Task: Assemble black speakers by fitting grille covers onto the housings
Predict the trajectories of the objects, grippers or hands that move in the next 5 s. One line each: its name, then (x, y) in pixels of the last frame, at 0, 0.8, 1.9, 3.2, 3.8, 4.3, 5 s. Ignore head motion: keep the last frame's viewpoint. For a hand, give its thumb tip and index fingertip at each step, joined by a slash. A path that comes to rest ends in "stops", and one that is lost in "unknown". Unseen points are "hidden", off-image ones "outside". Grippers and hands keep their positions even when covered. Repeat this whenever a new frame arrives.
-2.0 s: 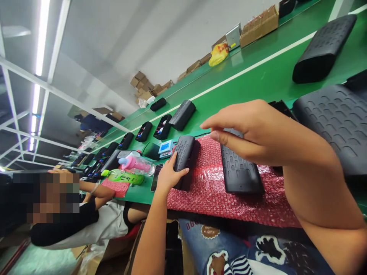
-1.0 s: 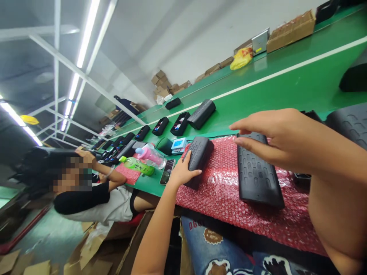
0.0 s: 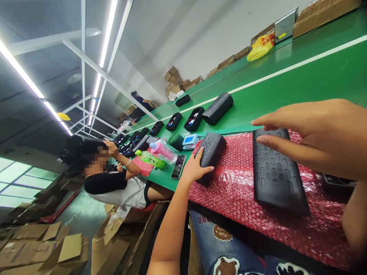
black speaker with textured cover: (210, 157) (209, 158) (218, 190) (215, 185) (217, 190) (217, 186) (217, 186)
black speaker with textured cover: (278, 174) (278, 174) (257, 185) (252, 189) stops
left hand: (213, 168)/(202, 147) (219, 162)/(208, 138) (209, 184)/(206, 171) (216, 182)/(207, 174) (216, 187)/(207, 174) (217, 183)/(207, 174) (218, 184)/(207, 173)
right hand: (264, 135)/(257, 133) (260, 128)/(254, 126) (241, 181)/(252, 144) (249, 183)/(259, 159) (249, 184)/(261, 160) (247, 182)/(258, 158) (249, 184)/(256, 156)

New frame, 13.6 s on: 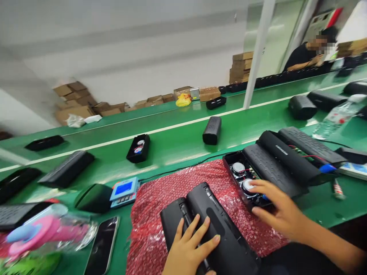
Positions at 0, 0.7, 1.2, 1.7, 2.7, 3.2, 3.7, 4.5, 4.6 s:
black speaker with textured cover: (181, 231) (189, 260) (190, 259) (193, 259) (184, 241) (184, 240) (183, 240) (187, 247) (186, 247)
black speaker with textured cover: (221, 229) (222, 232) (223, 233) (223, 232) hidden hidden (210, 213) (215, 225) (215, 224)
left hand: (209, 270)/(219, 240) (180, 235)/(159, 218) (181, 231)/(160, 216) (182, 234)/(159, 219) (189, 261)/(160, 228) (190, 262)/(158, 229) (189, 269)/(165, 238) (189, 244)/(166, 233) (189, 245)/(166, 233)
right hand: (256, 203)/(250, 189) (209, 211)/(209, 191) (212, 216)/(210, 190) (215, 223)/(210, 190) unknown

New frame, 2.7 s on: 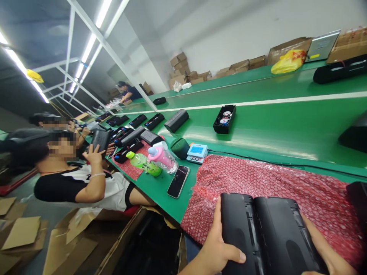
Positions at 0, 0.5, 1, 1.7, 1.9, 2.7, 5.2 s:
black speaker with textured cover: (241, 235) (241, 234) (239, 232) (243, 244) (242, 243) (244, 250) (241, 249)
black speaker with textured cover: hidden hidden (288, 239) (298, 266) (298, 266) (298, 266) (291, 253)
left hand: (247, 266)/(218, 200) (247, 269)/(216, 200) (245, 274)/(219, 209) (248, 247)/(223, 209) (249, 249)/(222, 209) (247, 251)/(222, 208) (247, 268)/(221, 211)

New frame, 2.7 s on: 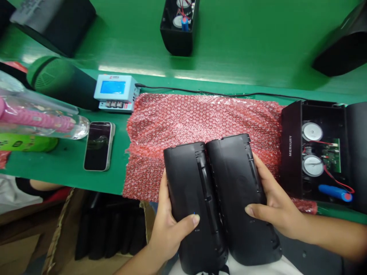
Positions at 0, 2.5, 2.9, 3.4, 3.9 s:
black speaker with textured cover: (242, 199) (234, 184) (242, 205) (245, 203) (243, 200)
left hand: (197, 209)/(167, 169) (196, 230)/(167, 172) (195, 212)/(167, 169) (196, 213)/(167, 169) (196, 221)/(169, 168)
right hand: (244, 201)/(251, 154) (240, 195)/(244, 156) (248, 209)/(249, 154) (246, 198)/(250, 153) (225, 230)/(236, 181)

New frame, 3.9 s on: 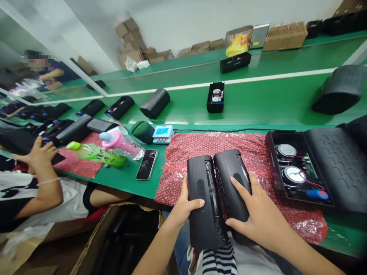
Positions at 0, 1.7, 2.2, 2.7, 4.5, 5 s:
black speaker with textured cover: (205, 202) hidden hidden hidden (208, 94) (208, 94)
black speaker with textured cover: (238, 192) hidden hidden (262, 96) (285, 91) (285, 91)
open black speaker housing: (358, 136) (358, 136) (358, 136) (358, 136) outside (328, 163)
open black speaker housing: (216, 97) (216, 97) (216, 97) (216, 97) (195, 144) (187, 161)

